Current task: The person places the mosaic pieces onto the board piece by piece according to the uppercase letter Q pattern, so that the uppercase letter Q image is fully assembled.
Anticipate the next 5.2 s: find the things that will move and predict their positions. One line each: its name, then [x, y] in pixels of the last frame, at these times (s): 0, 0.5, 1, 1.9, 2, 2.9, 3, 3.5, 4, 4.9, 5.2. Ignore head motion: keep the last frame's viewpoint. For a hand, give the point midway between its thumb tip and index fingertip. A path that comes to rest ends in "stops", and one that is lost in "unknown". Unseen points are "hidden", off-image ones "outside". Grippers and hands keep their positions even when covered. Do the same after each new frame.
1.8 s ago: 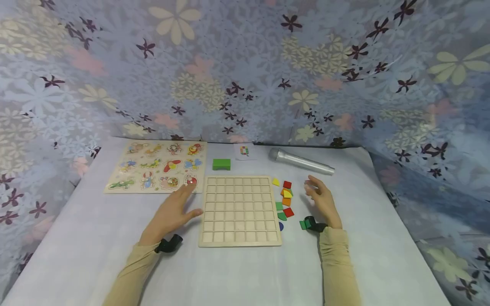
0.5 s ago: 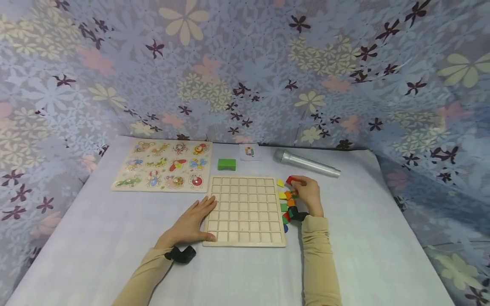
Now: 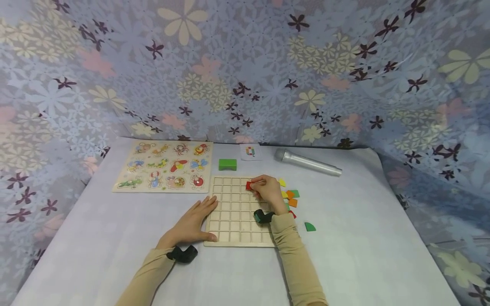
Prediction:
light green square tile: [287, 207] [287, 207] [287, 207] [296, 208] [296, 207] [269, 189] [263, 189] [253, 197] stops
right hand: [257, 182] [252, 184] [296, 190] [299, 206] [299, 207] [277, 185] [272, 187] [259, 193] [261, 192] [289, 215] [290, 217]

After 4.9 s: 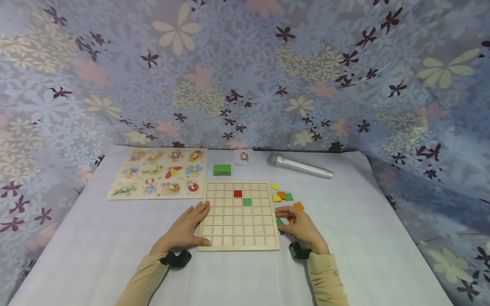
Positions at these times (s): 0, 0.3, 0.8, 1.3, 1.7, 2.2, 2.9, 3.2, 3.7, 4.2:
green quarter-circle tile: hidden hidden hidden [316, 226] [297, 211] [292, 206] [249, 219] stops
orange square tile: [299, 207] [299, 207] [299, 207] [299, 207] [292, 196] stops
red square tile: [291, 211] [291, 211] [291, 211] [291, 211] [293, 202] [286, 202] stops
right hand: [283, 217] [284, 219] [307, 211] [321, 221] [301, 209] [296, 205] [257, 214] [253, 214] [259, 210] [262, 211]

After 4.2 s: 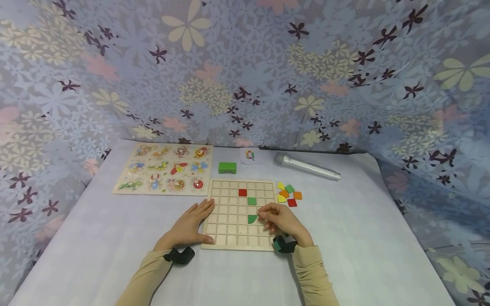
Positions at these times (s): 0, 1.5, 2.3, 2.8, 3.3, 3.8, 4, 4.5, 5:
light green square tile: [289, 189] [290, 191] [256, 200] [252, 209] stops
green quarter-circle tile: [293, 223] [293, 223] [293, 223] [293, 223] [293, 223] [293, 225] [292, 222] [294, 215] [292, 204]
right hand: [267, 211] [295, 191] [264, 197] [259, 207] [300, 197] [296, 218] [293, 215] [294, 213] [293, 205]

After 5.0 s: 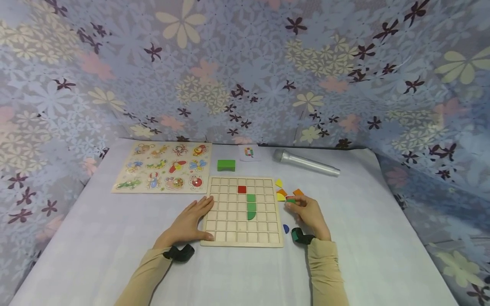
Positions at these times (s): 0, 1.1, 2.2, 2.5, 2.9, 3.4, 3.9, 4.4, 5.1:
green quarter-circle tile: [292, 201] [234, 210] [232, 215] stops
yellow quarter-circle tile: [280, 197] [280, 197] [280, 197] [280, 197] [279, 198] [282, 207] [282, 205] [282, 198] [259, 184]
right hand: [292, 202] [243, 207] [241, 210] [281, 188] [288, 193] [288, 201] [286, 204] [288, 198] [267, 182]

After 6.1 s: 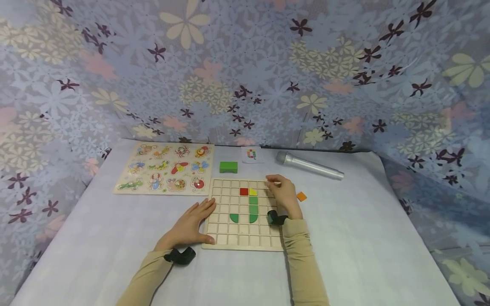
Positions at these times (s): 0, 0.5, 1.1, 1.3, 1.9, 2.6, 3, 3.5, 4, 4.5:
yellow quarter-circle tile: [281, 186] [281, 187] [282, 190] [279, 188] [253, 187] [234, 190] stops
orange square tile: [302, 196] [302, 196] [302, 196] [302, 196] [302, 196] [302, 196] [302, 196] [302, 196] [300, 197] [264, 186]
right hand: [273, 180] [285, 184] [284, 188] [282, 185] [260, 184] [241, 188] [242, 189] [305, 187] [303, 193] [270, 185]

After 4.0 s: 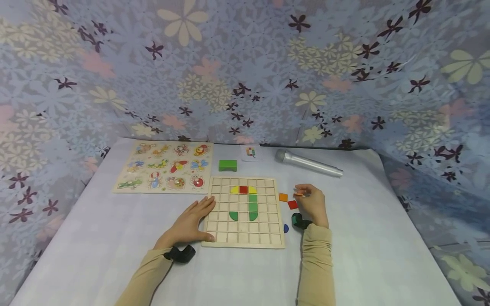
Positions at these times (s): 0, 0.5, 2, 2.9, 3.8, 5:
orange square tile: [299, 195] [262, 184] [234, 197] stops
orange square tile: [283, 197] [283, 197] [283, 197] [282, 188] [237, 200] [233, 206]
right hand: [302, 191] [269, 183] [282, 183] [289, 189] [247, 197] [302, 193]

